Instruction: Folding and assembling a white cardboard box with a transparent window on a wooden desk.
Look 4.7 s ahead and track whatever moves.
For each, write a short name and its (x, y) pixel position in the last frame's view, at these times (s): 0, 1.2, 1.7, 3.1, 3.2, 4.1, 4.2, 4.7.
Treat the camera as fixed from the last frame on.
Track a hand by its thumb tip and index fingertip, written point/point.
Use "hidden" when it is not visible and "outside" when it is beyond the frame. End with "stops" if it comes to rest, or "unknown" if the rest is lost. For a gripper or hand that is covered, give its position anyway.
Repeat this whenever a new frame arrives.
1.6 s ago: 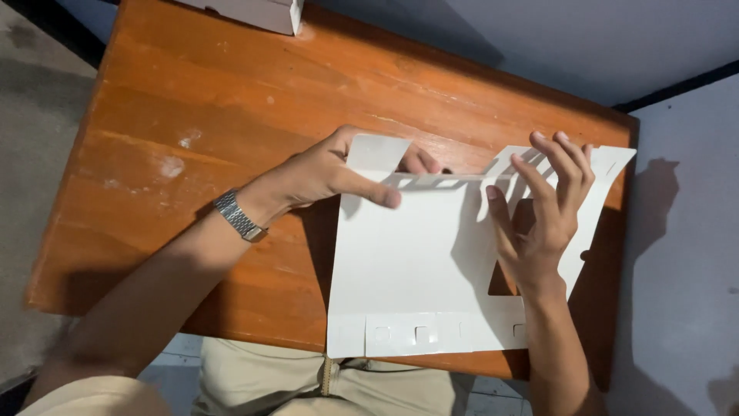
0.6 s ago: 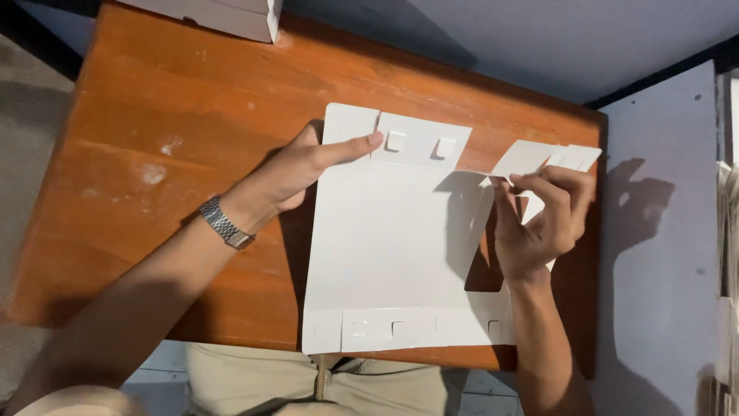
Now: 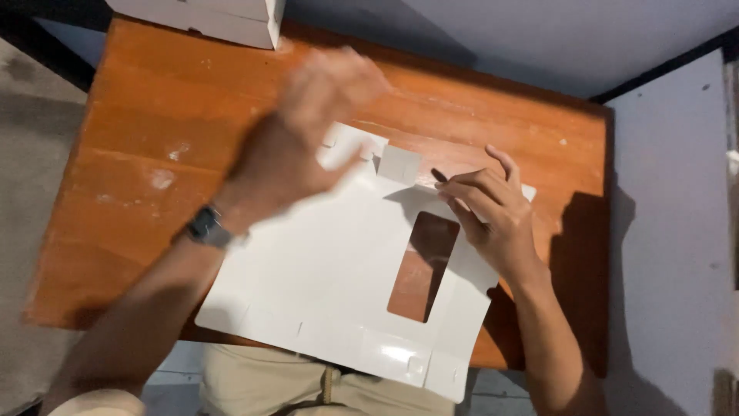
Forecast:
flat white cardboard box blank with window: (358, 260) (348, 277) (398, 200) (431, 291) (428, 291) (423, 277) (421, 280) (383, 261)
left hand: (363, 143)/(385, 84) (365, 172)/(379, 161) (334, 120)/(339, 108) (378, 141)/(385, 145) (380, 143)/(388, 143) (367, 144)/(377, 132) (363, 137)/(376, 119) (344, 156)/(377, 135)
right hand: (447, 192)/(443, 195) (459, 190)/(460, 186) (599, 137)/(586, 127) (413, 241)/(438, 220) (412, 235)/(432, 225) (437, 208)/(441, 205) (425, 213)/(421, 208) (455, 203)/(453, 165)

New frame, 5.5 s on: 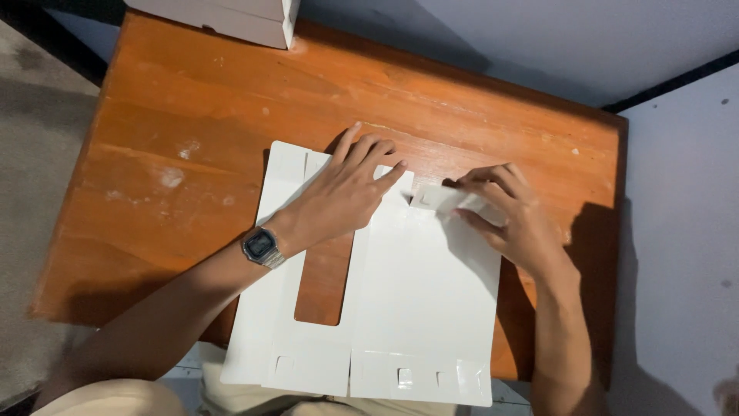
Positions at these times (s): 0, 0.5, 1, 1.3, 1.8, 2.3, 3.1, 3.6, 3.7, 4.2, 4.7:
flat white cardboard box blank with window: (369, 277) (368, 277) (369, 278) (368, 279) (364, 276) (362, 273) (429, 195) (393, 237) (391, 239) (376, 252) (383, 254)
left hand: (380, 190)/(398, 174) (384, 187)/(401, 173) (389, 194)/(399, 201) (408, 222)/(451, 223) (402, 213)/(419, 183) (398, 199)/(420, 175) (361, 142)/(343, 113) (347, 144)/(362, 107) (355, 168)/(367, 135) (362, 147)/(355, 116) (330, 130)/(356, 136)
right hand: (458, 212)/(457, 191) (464, 230)/(458, 220) (471, 209)/(469, 194) (486, 229)/(474, 192) (497, 246)/(496, 231) (507, 199)/(500, 192) (579, 139)/(572, 148) (527, 153)/(521, 146) (497, 179)/(503, 166) (472, 189)/(466, 173) (479, 184)/(457, 179)

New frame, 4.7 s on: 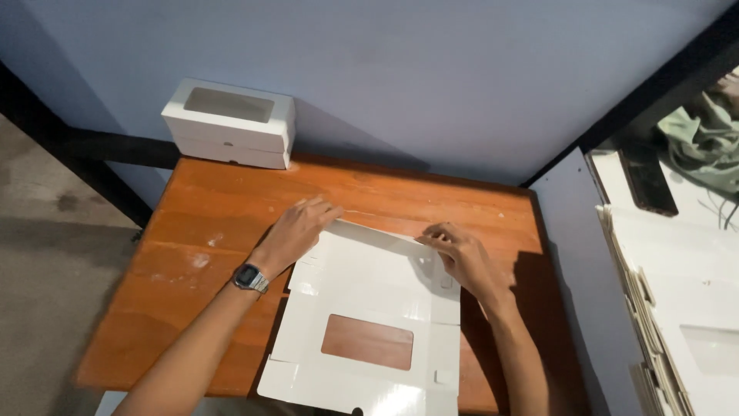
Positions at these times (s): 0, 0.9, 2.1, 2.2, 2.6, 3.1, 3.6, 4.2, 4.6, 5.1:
flat white cardboard box blank with window: (369, 310) (382, 356) (376, 357) (377, 356) (371, 334) (383, 343) (390, 347) (392, 350) (389, 343) (372, 333)
left hand: (320, 217)/(339, 219) (367, 284)/(367, 270) (374, 266)/(369, 275) (380, 266)/(376, 276) (366, 256)/(357, 239) (387, 269)/(369, 274) (391, 279)/(371, 283) (392, 285)/(368, 288) (386, 275)/(367, 280) (374, 261)/(357, 263)
right hand: (435, 245)/(418, 243) (427, 303)/(439, 305) (389, 273)/(398, 281) (386, 278)/(394, 285) (406, 255)/(410, 267) (402, 260)/(412, 277) (398, 263)/(401, 275) (391, 264)/(397, 274) (398, 264)/(409, 277) (400, 261)/(417, 284)

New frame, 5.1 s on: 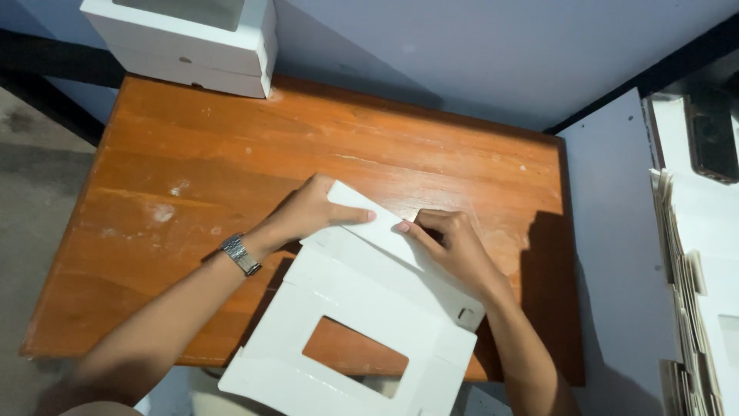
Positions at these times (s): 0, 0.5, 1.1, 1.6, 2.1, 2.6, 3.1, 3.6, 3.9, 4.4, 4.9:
flat white cardboard box blank with window: (364, 305) (351, 293) (347, 289) (350, 285) (351, 292) (349, 296) (352, 300) (368, 318) (371, 318) (359, 298) (332, 315)
left hand: (370, 224)/(350, 225) (359, 206)/(335, 204) (354, 196)/(332, 196) (348, 192)/(331, 188) (356, 208)/(360, 195) (342, 209)/(345, 198) (342, 209)/(346, 198) (355, 236)/(354, 226) (357, 237)/(357, 222) (357, 227)/(345, 219) (355, 234)/(342, 230)
right hand: (401, 225)/(418, 250) (408, 237)/(437, 261) (426, 233)/(449, 263) (438, 236)/(462, 261) (425, 233)/(445, 261) (424, 229)/(441, 244) (413, 233)/(425, 234) (406, 245)/(418, 247) (401, 242)/(409, 245) (412, 228)/(431, 247) (397, 250)/(429, 272)

